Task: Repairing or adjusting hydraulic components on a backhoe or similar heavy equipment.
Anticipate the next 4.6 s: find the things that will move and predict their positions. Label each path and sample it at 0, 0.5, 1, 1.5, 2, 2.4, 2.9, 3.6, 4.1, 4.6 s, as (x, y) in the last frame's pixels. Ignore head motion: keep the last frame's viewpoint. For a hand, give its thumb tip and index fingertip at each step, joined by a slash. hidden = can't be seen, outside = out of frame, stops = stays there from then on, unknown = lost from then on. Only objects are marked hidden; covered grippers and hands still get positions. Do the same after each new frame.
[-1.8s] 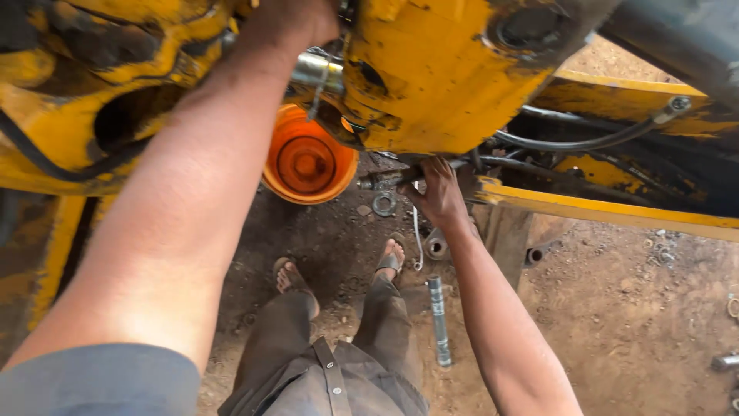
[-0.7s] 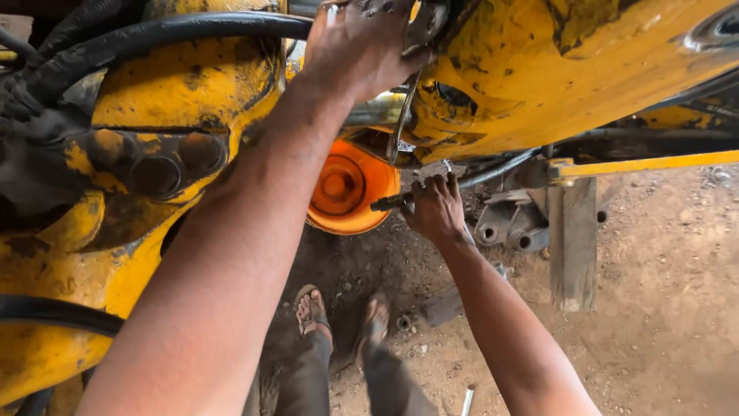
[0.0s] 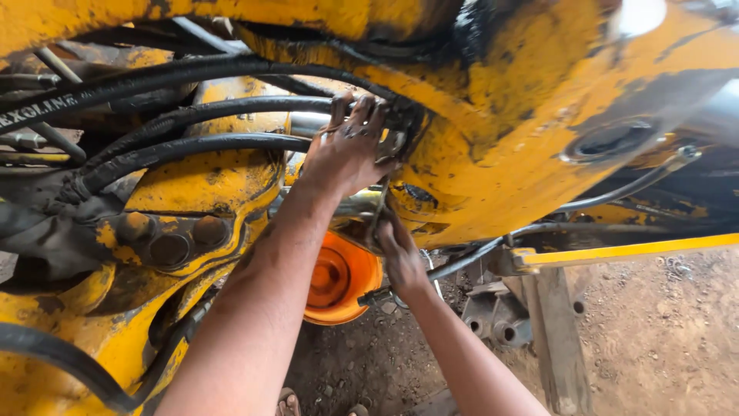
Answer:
black hydraulic hose with shiny crimped fitting: (219, 110) (229, 108) (220, 113) (212, 122) (212, 104) (206, 104) (212, 106) (193, 100) (227, 111) (226, 111)
greasy steel wrench: (382, 199) (397, 179) (395, 177) (398, 180) (400, 172) (399, 176) (401, 165) (396, 177) (401, 175) (397, 179)
left hand: (400, 165)/(382, 106) (386, 147)/(384, 114) (391, 135)/(383, 122) (382, 127)/(378, 112) (368, 117)/(376, 116) (358, 124)/(365, 111) (384, 134)/(372, 132) (373, 118)/(369, 98) (376, 132)/(374, 131) (379, 116)/(374, 131)
right hand: (382, 226)/(376, 214) (402, 188)/(389, 206) (397, 181)/(384, 197) (400, 185)/(388, 206) (412, 172)/(405, 196) (408, 183)/(398, 208) (409, 153)/(397, 173) (386, 199)/(389, 189) (395, 213)/(394, 185) (399, 215)/(396, 185)

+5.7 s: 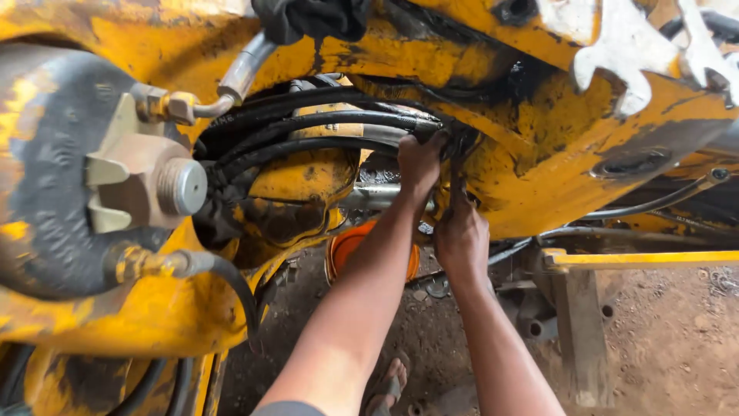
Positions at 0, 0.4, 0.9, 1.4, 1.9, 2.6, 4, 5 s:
greasy steel wrench: (456, 185) (450, 175) stops
left hand: (443, 131)/(443, 141) (440, 130)/(434, 143) (438, 128)/(424, 133) (436, 125)/(419, 131) (437, 124)/(417, 139) (437, 123)/(422, 132) (435, 133)/(422, 139) (438, 129)/(422, 138)
right hand: (451, 210)/(455, 182) (445, 202)/(449, 172) (442, 205)/(445, 170) (441, 205)/(444, 183) (440, 205)/(444, 179) (443, 214)/(445, 187) stops

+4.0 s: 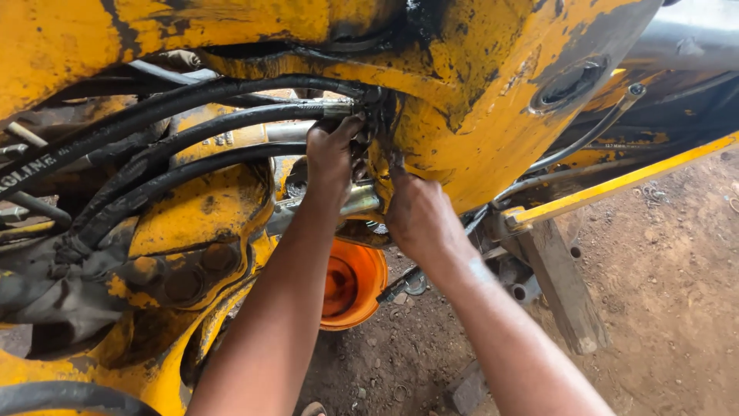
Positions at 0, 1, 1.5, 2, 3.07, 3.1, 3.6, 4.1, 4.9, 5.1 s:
black hydraulic hose with shiny crimped fitting: (196, 134) (201, 129) (205, 128) (211, 130) (220, 131) stops
greasy steel wrench: (391, 153) (391, 157) (394, 158) (394, 163) stops
right hand: (404, 203)/(397, 186) (406, 206)/(399, 180) (404, 210)/(399, 182) (403, 210)/(398, 181) (401, 210)/(399, 191) (402, 210)/(399, 191) (402, 211)/(399, 189) (399, 217)/(398, 198) stops

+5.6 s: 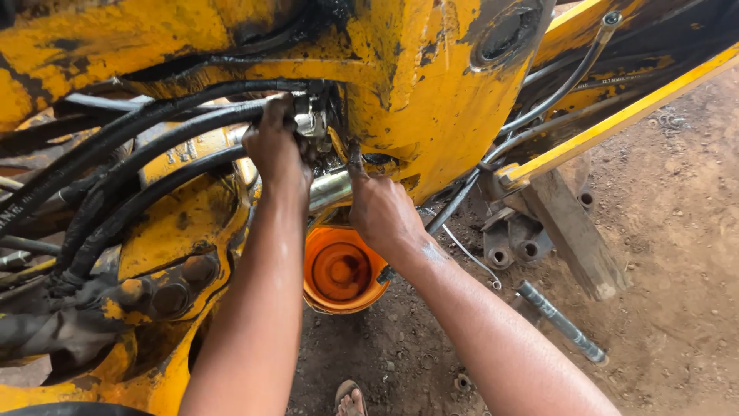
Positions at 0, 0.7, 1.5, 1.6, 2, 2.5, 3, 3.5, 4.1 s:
black hydraulic hose with shiny crimped fitting: (162, 143) (187, 193) (187, 193) (187, 193) (189, 191) (167, 150) (177, 148) (150, 163) (150, 163)
greasy steel wrench: (351, 150) (351, 161) (353, 161) (354, 161) (355, 162) (354, 158) (349, 154) (353, 171) (359, 182)
left hand: (283, 96)/(294, 112) (322, 211)/(323, 222) (324, 215)/(322, 223) (324, 215)/(321, 226) (328, 202)/(323, 213) (290, 116)/(297, 126) (298, 118)/(299, 129) (315, 278)/(323, 284) outside
right hand: (368, 198)/(359, 175) (367, 206)/(360, 195) (368, 207)/(360, 184) (368, 206)/(360, 185) (368, 210)/(362, 187) (368, 200)/(361, 179) (359, 196)/(356, 163) (348, 211)/(367, 152) (363, 227)/(378, 154)

